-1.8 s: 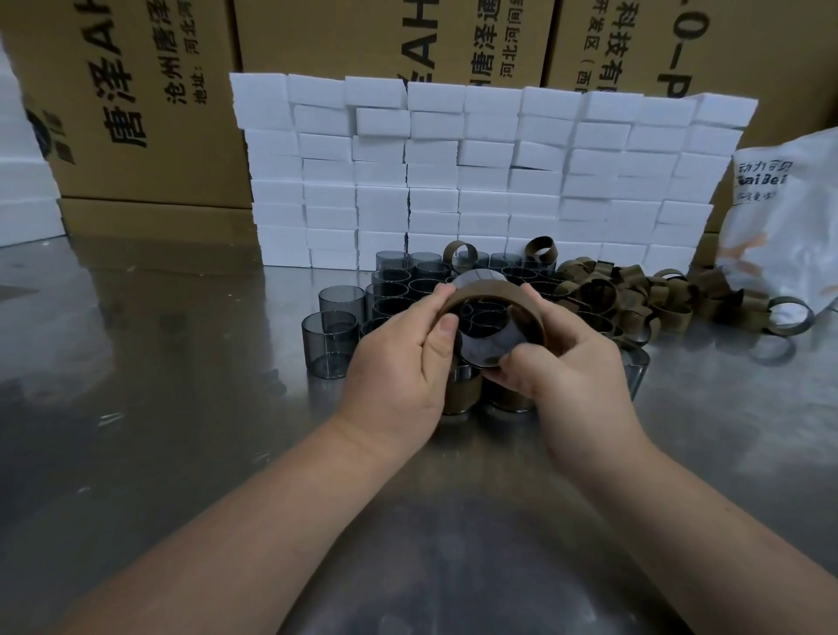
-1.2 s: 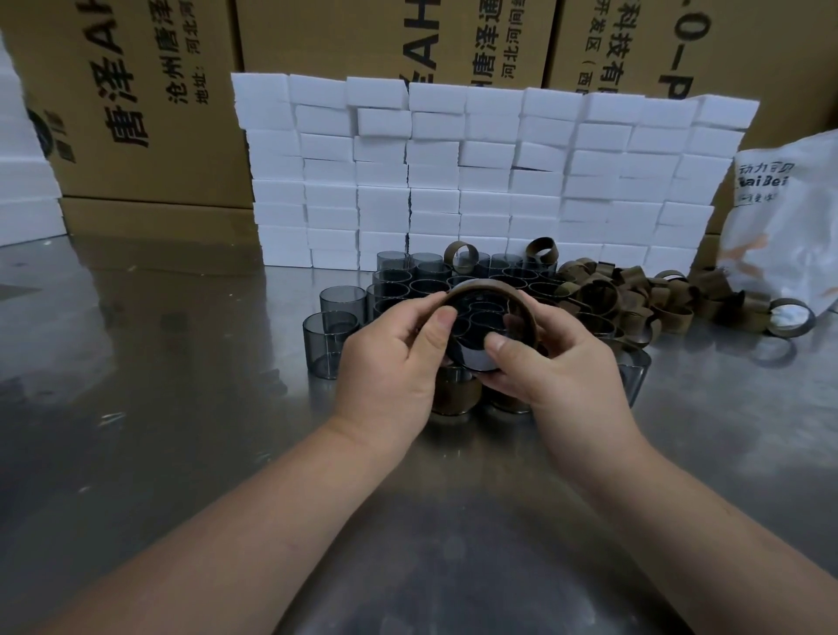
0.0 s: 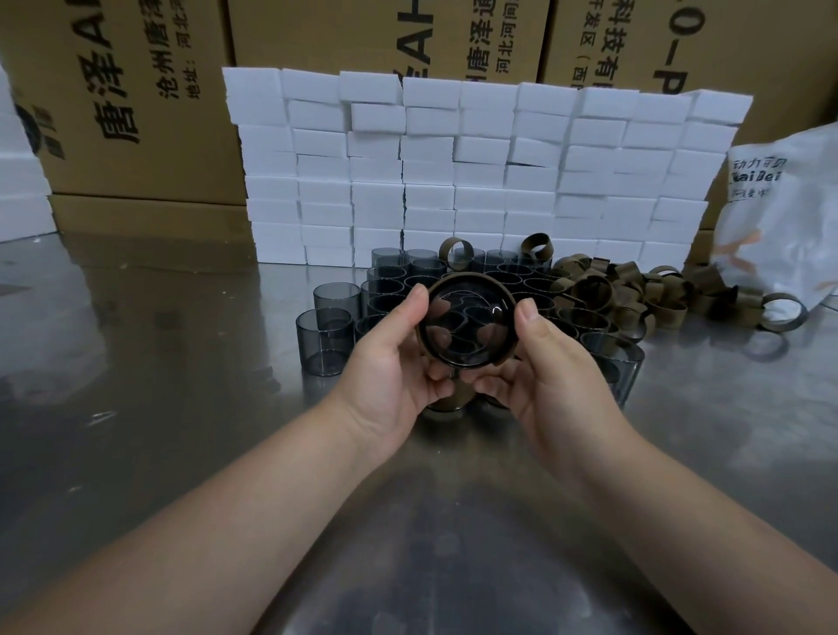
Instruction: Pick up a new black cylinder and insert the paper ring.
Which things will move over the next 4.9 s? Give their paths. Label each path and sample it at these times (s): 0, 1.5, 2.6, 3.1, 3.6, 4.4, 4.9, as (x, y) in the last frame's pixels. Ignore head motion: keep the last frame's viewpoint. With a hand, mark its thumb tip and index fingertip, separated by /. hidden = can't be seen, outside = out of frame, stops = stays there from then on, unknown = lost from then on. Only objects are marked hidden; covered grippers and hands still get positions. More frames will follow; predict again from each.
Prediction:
smoky black glass cylinder: (467, 321) (456, 346) (455, 358) (454, 359) (456, 354) (385, 351) (396, 371)
brown paper ring: (467, 319) (456, 345) (456, 350) (455, 351) (457, 347) (391, 355) (401, 385)
left hand: (432, 291)/(461, 306) (462, 343)/(455, 323) (457, 341)/(441, 347) (457, 342)/(441, 349) (438, 325)/(442, 340) (336, 298)/(368, 335) (374, 302)/(375, 364)
right hand: (518, 306)/(461, 314) (465, 360)/(459, 294) (465, 364)/(451, 317) (463, 365)/(449, 317) (467, 360)/(453, 303) (466, 354)/(455, 350) (460, 361)/(449, 358)

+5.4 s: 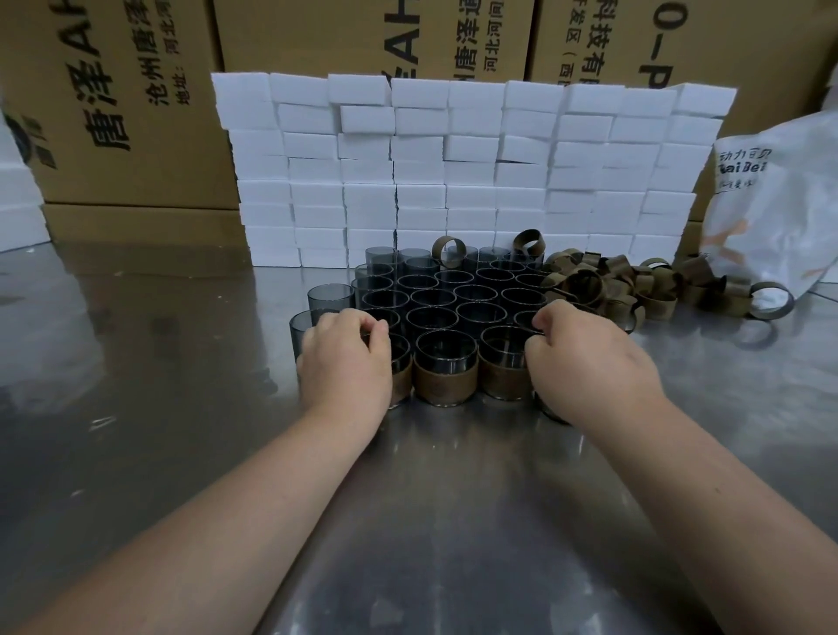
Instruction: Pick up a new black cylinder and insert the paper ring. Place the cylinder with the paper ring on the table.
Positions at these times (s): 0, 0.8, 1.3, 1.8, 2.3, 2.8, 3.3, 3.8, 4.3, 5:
smoky black glass cylinder: (395, 368) (358, 357) stops
brown paper ring: (399, 381) (354, 380) stops
smoky black glass cylinder: (566, 390) (513, 352) (483, 363) (482, 367) (488, 371) (485, 367) (440, 320) (449, 318) (471, 308) (471, 307)
brown paper ring: hidden hidden hidden hidden (651, 312) (654, 316) (589, 238) (496, 344) (505, 338) (481, 318)
left hand: (374, 314)/(378, 332) (487, 393)/(471, 312) (510, 411)/(476, 308) (509, 416)/(475, 315) (516, 420)/(484, 314) (512, 417)/(482, 314) (473, 354)/(407, 275) (476, 367)/(422, 283) (505, 378)/(446, 263) (453, 317)/(439, 271)
right hand: (539, 325)/(531, 310) (545, 286)/(524, 300) (620, 283)/(606, 268) (628, 343)/(645, 296) (631, 324)/(662, 325) (672, 311)/(668, 326) (586, 240)/(560, 239) (506, 338)/(477, 288) (513, 328)/(491, 290) (484, 346)/(486, 291)

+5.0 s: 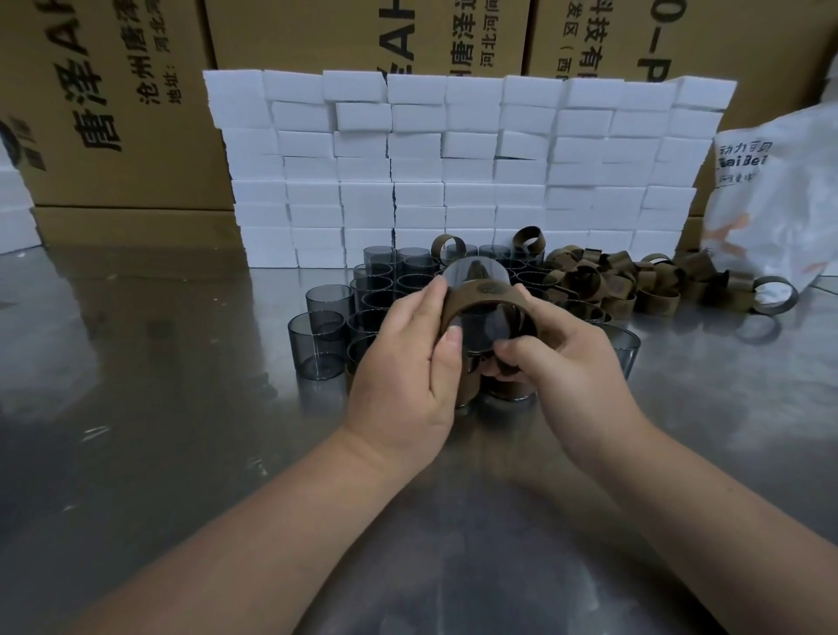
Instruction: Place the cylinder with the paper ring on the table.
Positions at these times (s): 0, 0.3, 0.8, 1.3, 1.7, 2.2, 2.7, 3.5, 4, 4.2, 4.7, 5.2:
smoky black glass cylinder: (479, 308) (487, 307) (484, 314) (473, 317) (480, 312) (482, 318) (481, 339) (472, 352) (470, 357) (469, 359) (472, 362) (474, 366)
brown paper ring: (487, 318) (492, 316) (492, 318) (484, 316) (481, 308) (484, 312) (482, 327) (472, 347) (470, 354) stops
left hand: (459, 318)/(442, 270) (454, 317)/(448, 269) (442, 313)/(445, 276) (461, 319)/(435, 267) (436, 300)/(462, 302) (451, 302)/(463, 305) (456, 299)/(479, 305) (473, 337)/(463, 297) (467, 342)/(455, 328) (470, 341)/(453, 331) (465, 343)/(448, 343) (467, 336)/(447, 349)
right hand: (490, 347)/(491, 290) (496, 347)/(503, 280) (496, 349)/(489, 291) (491, 326)/(477, 294) (522, 294)/(462, 312) (515, 302)/(462, 315) (512, 324)/(473, 303) (473, 359)/(482, 278) (466, 365)/(457, 303) (466, 366)/(456, 307) (465, 375)/(458, 320) (474, 371)/(458, 321)

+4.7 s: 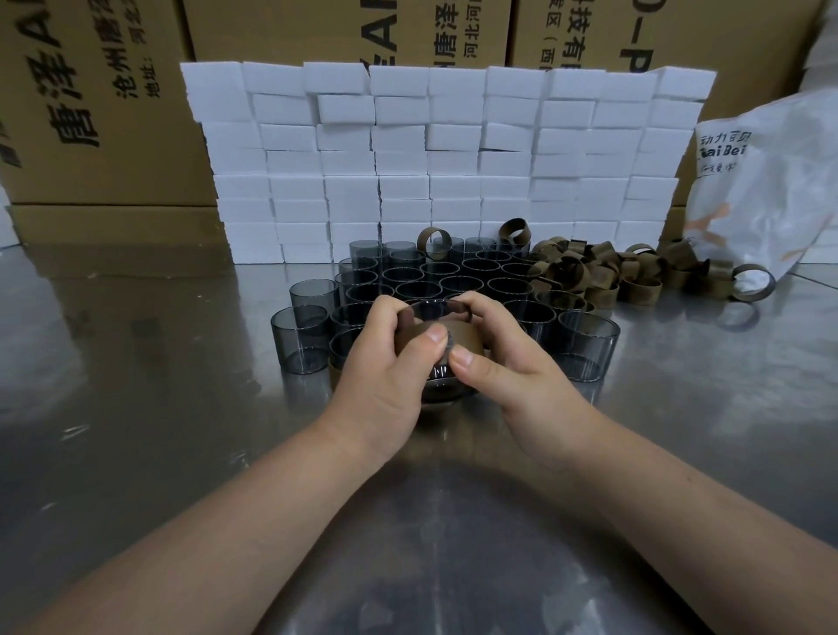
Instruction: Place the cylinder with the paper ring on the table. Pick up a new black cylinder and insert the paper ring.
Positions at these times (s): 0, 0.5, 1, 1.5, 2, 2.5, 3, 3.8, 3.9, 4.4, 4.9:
smoky black glass cylinder: (439, 350) (441, 354) (456, 359) (476, 391) (579, 305) (544, 360) stops
brown paper ring: (439, 342) (441, 342) (456, 356) (477, 393) (582, 292) (539, 370) (547, 377) stops
smoky black glass cylinder: (585, 346) (585, 346) (585, 346) (585, 346) (585, 346) hidden hidden (618, 256) (592, 242) (482, 332) (469, 341)
left hand: (441, 333)/(427, 334) (444, 327)/(425, 340) (427, 320)/(443, 339) (465, 354)/(482, 344) (452, 339)/(467, 300) (468, 357)/(488, 373) (469, 360)/(486, 379) (469, 361)/(480, 365) (477, 368)/(464, 319) (527, 416)/(466, 271) (512, 389)/(465, 282)
right hand: (441, 365)/(434, 311) (450, 360)/(435, 311) (471, 319)/(451, 326) (474, 320)/(482, 375) (620, 232)/(625, 297) (534, 304)/(563, 343) (572, 288)/(555, 288) (614, 266)/(624, 257) (602, 248)/(604, 246) (520, 294)/(514, 320) (501, 296)/(482, 328)

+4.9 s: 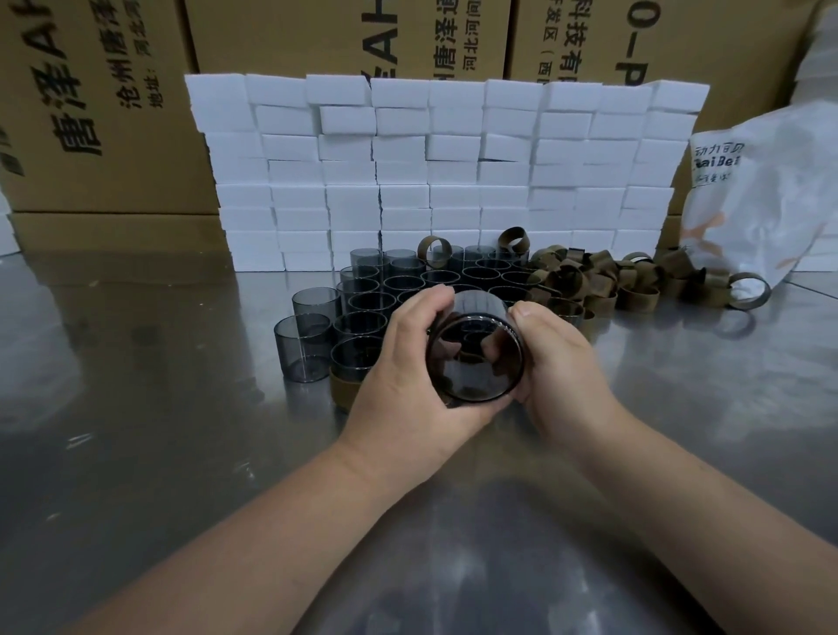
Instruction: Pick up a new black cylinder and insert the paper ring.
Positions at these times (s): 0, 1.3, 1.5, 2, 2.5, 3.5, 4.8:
smoky black glass cylinder: (475, 351) (478, 355) (478, 355) (476, 354) (475, 354) (441, 328) (468, 316)
brown paper ring: hidden hidden hidden (572, 278) (582, 241) (520, 312) (497, 354)
left hand: (515, 397)/(469, 293) (519, 425)/(487, 324) (518, 422)/(488, 326) (519, 419)/(485, 322) (518, 416)/(483, 322) (492, 367)/(429, 287) (488, 354)/(451, 276)
right hand: (503, 305)/(486, 337) (604, 299)/(564, 257) (608, 304)/(571, 276) (616, 305)/(570, 279) (601, 269)/(595, 244) (544, 295)/(508, 282) (509, 354)/(494, 290)

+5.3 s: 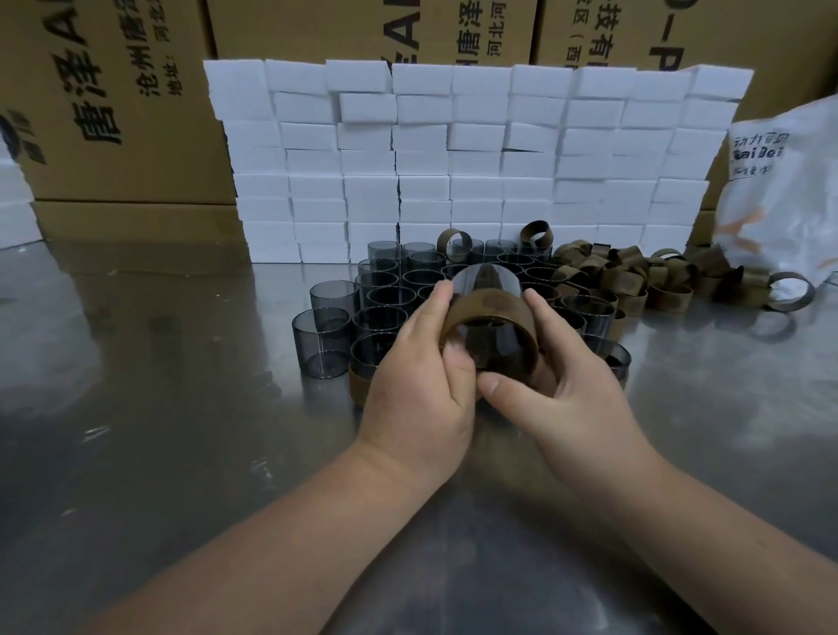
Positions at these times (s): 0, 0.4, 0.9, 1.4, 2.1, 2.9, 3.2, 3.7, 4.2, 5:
smoky black glass cylinder: (488, 318) (489, 320) (495, 321) (498, 318) (493, 314) (489, 324) (480, 326) (457, 337) (467, 346) (466, 351)
brown paper ring: (490, 333) (489, 333) (494, 334) (496, 331) (494, 325) (493, 325) (485, 328) (466, 334) (473, 342) (473, 346)
left hand: (459, 330)/(448, 275) (455, 335)/(449, 273) (459, 332)/(457, 278) (462, 322)/(460, 277) (455, 307)/(457, 273) (452, 303)/(451, 285) (454, 307)/(444, 276) (404, 295)/(453, 286) (427, 306)/(478, 293) (423, 311)/(472, 307)
right hand: (473, 385)/(515, 274) (488, 386)/(518, 274) (494, 380)/(517, 296) (495, 379)/(508, 293) (501, 371)/(511, 284) (506, 361)/(509, 291) (493, 367)/(518, 293) (488, 369)/(509, 291) (508, 353)/(490, 314) (489, 371)/(476, 313)

